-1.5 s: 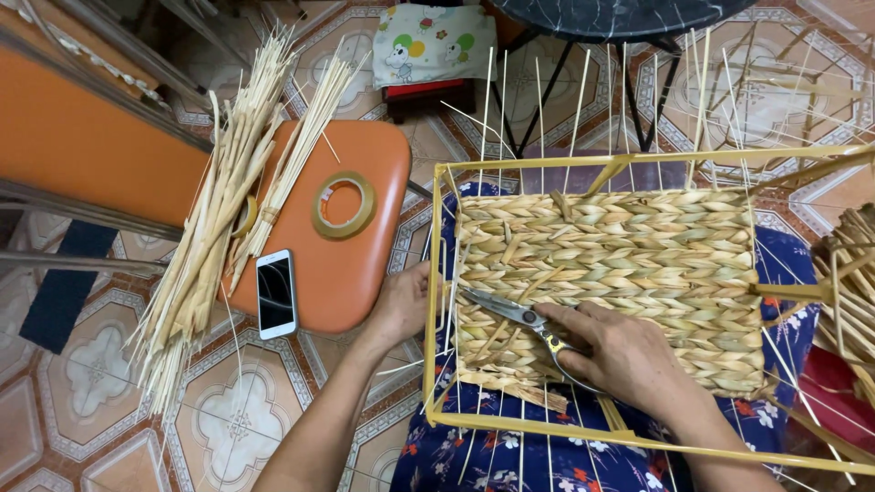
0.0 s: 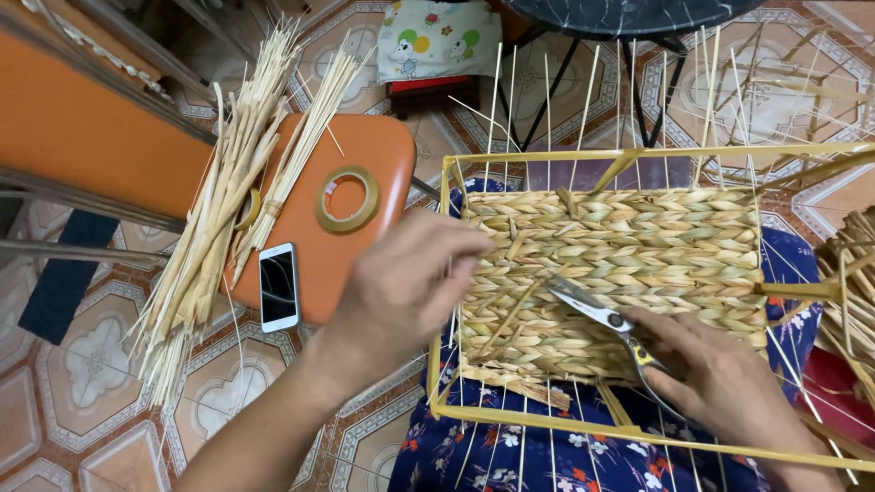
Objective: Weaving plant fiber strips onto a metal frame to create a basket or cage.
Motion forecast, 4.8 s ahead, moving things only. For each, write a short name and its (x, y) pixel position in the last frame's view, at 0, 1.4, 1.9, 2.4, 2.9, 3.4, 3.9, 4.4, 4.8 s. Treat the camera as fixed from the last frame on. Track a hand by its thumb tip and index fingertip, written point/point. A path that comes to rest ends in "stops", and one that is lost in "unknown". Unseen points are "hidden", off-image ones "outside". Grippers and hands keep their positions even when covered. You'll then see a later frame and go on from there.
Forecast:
large metal scissors with brass-colored handles: (618, 325) (620, 350) (595, 350) (673, 402) (725, 480) (584, 398) (567, 399) (561, 394) (652, 425)
short brown fiber offcut: (509, 317) hidden hidden hidden hidden (598, 296) (588, 313) (602, 322) (614, 329)
left hand: (469, 264)/(478, 248) (540, 304)/(540, 296) (541, 299)/(542, 290) (514, 336)/(518, 321) (488, 313)/(496, 307) (503, 326)/(503, 318) (512, 337)/(511, 327) (510, 329)/(513, 318) (558, 343)/(570, 333)
right hand: (637, 373)/(629, 305) (654, 400)/(628, 328) (621, 392)/(599, 326) (710, 461)/(693, 402) outside/(724, 446) (591, 445)/(590, 377) (579, 431)/(564, 367) (579, 433)/(569, 378) (679, 487)/(661, 417)

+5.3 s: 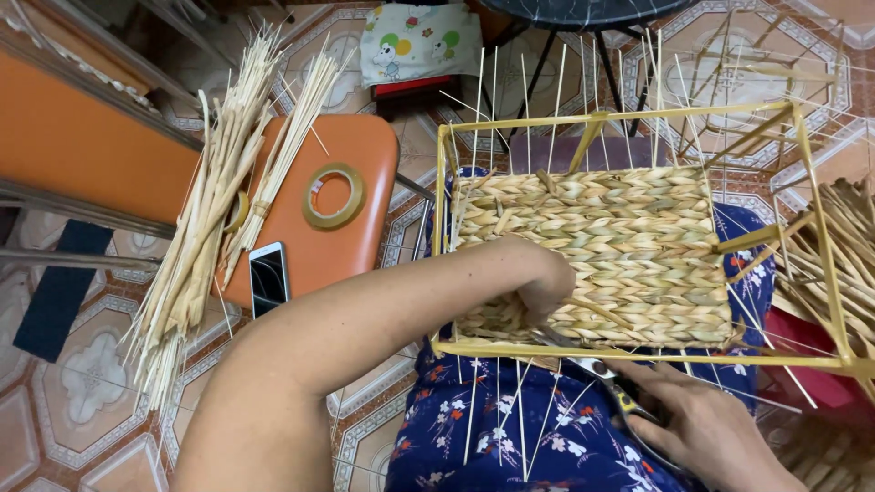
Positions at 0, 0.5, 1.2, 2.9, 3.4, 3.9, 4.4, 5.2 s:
metal basket frame with woven base: (599, 254) (589, 252) (594, 256) (594, 256) (594, 256) (578, 261) (554, 239) (556, 247)
large metal scissors with brass-colored handles: (604, 373) (588, 373) (694, 421) hidden hidden hidden (659, 10) outside
short brown fiber offcut: (596, 309) hidden hidden (355, 93) hidden hidden hidden hidden
left hand: (526, 325)/(523, 314) (542, 309)/(538, 299) (521, 216)/(519, 202) (433, 128)/(431, 132) (409, 234)/(395, 196) (439, 273)/(440, 242) (447, 282)/(435, 249) (429, 310)/(428, 280)
right hand: (627, 424)/(619, 364) (611, 415)/(599, 360) (713, 463)/(700, 409) unknown

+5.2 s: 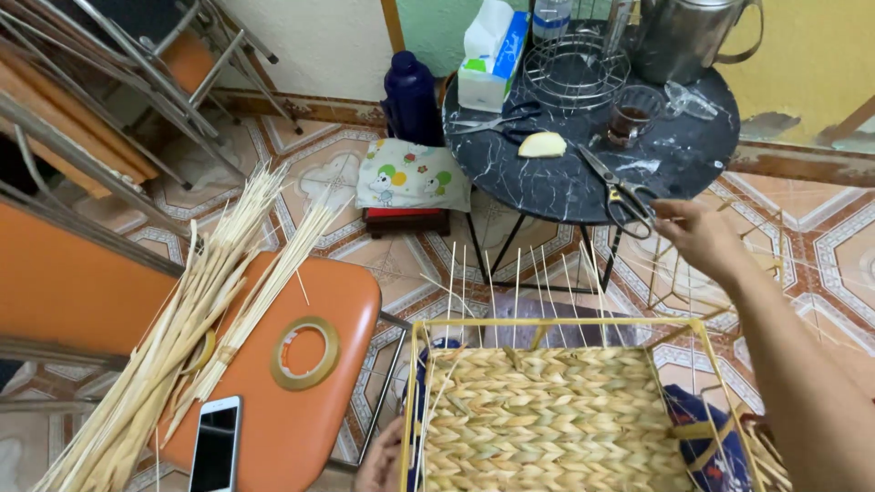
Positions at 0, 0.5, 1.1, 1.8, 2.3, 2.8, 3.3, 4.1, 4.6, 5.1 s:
metal basket frame with woven base: (547, 415) (559, 430) (594, 453) (572, 419) (583, 426) (564, 401) (569, 399) (574, 400) (576, 393) (584, 414)
left hand: (405, 469)/(407, 426) outside/(439, 483) (450, 429)/(459, 395) (400, 428)/(372, 388) (494, 439)/(494, 430) (490, 430)/(492, 424) (488, 431)/(493, 419) (492, 429)/(495, 412) (494, 422)/(498, 404) (503, 430)/(498, 417)
right hand: (658, 227)/(657, 204) outside (761, 466)/(740, 459) outside (515, 464)/(525, 449) outside (799, 455)/(807, 448) unknown

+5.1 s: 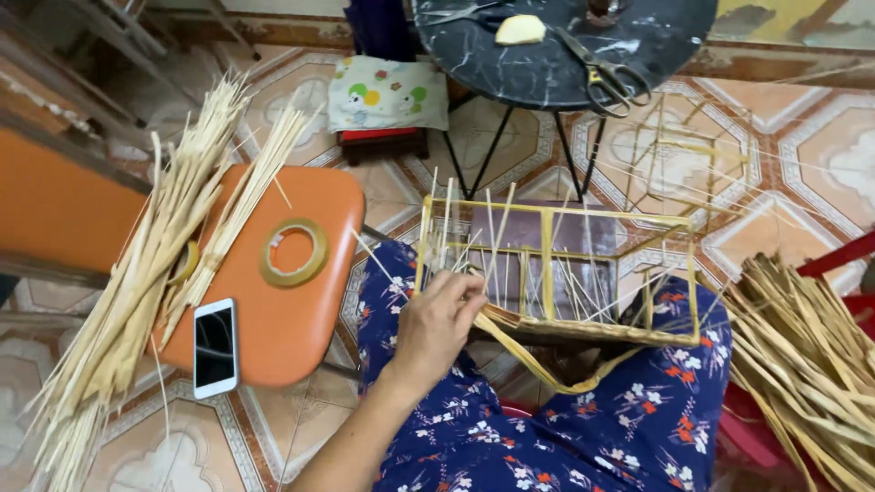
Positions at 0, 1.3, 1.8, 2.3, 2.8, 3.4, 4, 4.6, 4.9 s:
long dried fiber strip: hidden (624, 376) (593, 347) (599, 344) (608, 341) (659, 365) (668, 372) (563, 344) (608, 424)
left hand: (483, 296)/(478, 285) (475, 322)/(468, 313) (476, 299)/(469, 287) (482, 303)/(493, 304) (488, 296)/(494, 295) (495, 311)/(490, 307) (504, 304)/(501, 309) (477, 290)/(480, 284) (503, 293)/(503, 279)
right hand: (789, 469)/(775, 450) (481, 325)/(494, 310) (516, 378)/(517, 362) (521, 388)/(511, 357) (487, 401)/(465, 362) (551, 338)/(537, 306) (579, 332)/(555, 310) (585, 340)/(593, 324) (512, 379)/(525, 363)

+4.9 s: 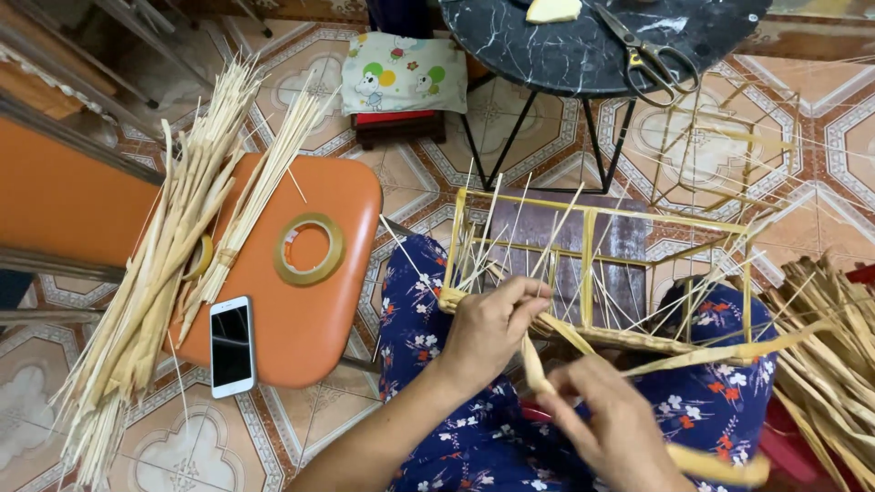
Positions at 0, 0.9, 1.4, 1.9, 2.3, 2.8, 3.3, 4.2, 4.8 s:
metal basket frame with woven base: (596, 276) (595, 284) (591, 281) (591, 279) (590, 276) (588, 281) (583, 278) (584, 276) (580, 268)
long dried fiber strip: (656, 444) (655, 304) (672, 309) (728, 378) (733, 387) (673, 367) (703, 360) (657, 353) (646, 345)
left hand: (542, 303)/(542, 287) (558, 328)/(544, 327) (543, 311)/(543, 308) (559, 323)/(567, 321) (537, 304)/(535, 292) (558, 303)/(557, 292) (576, 316)/(567, 310) (554, 302)/(554, 299) (557, 329)/(560, 310)
right hand: (549, 391)/(561, 374) (599, 338)/(606, 320) (622, 316)/(609, 308) (602, 341)/(609, 311) (609, 348)/(610, 329) (658, 438)/(649, 399) (705, 458)/(713, 416) (589, 291)/(588, 269) (627, 269)/(610, 270)

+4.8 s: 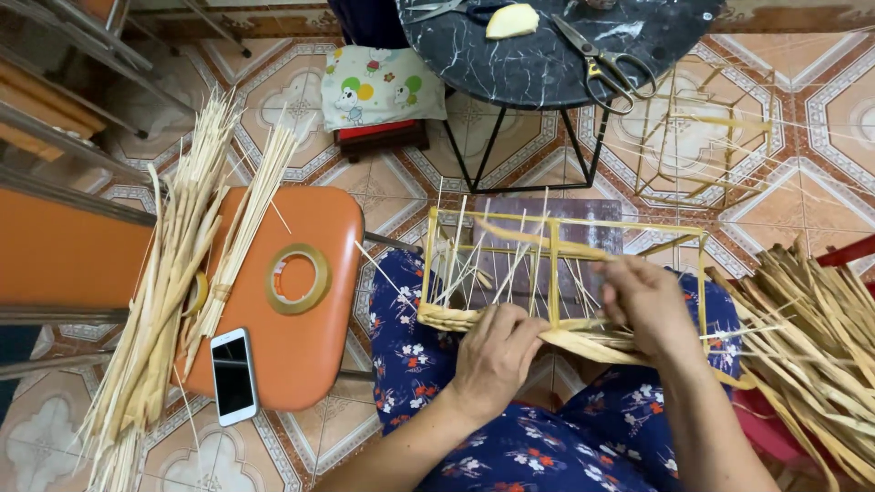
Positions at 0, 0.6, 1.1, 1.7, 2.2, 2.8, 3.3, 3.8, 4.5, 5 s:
long dried fiber strip: (629, 355) (647, 355) (668, 356) (657, 379) (662, 301) (688, 293) (759, 358) (725, 371) (711, 364) (646, 355)
left hand: (541, 341)/(543, 324) (509, 335)/(503, 310) (535, 339)/(556, 316) (535, 333)/(567, 325) (562, 331)/(557, 327) (569, 322)/(570, 325) (589, 324)/(597, 329) (583, 310)/(590, 317) (584, 311)/(578, 307) (602, 334)/(595, 330)
right hand: (613, 269)/(597, 270) (820, 414)/(816, 422) unknown

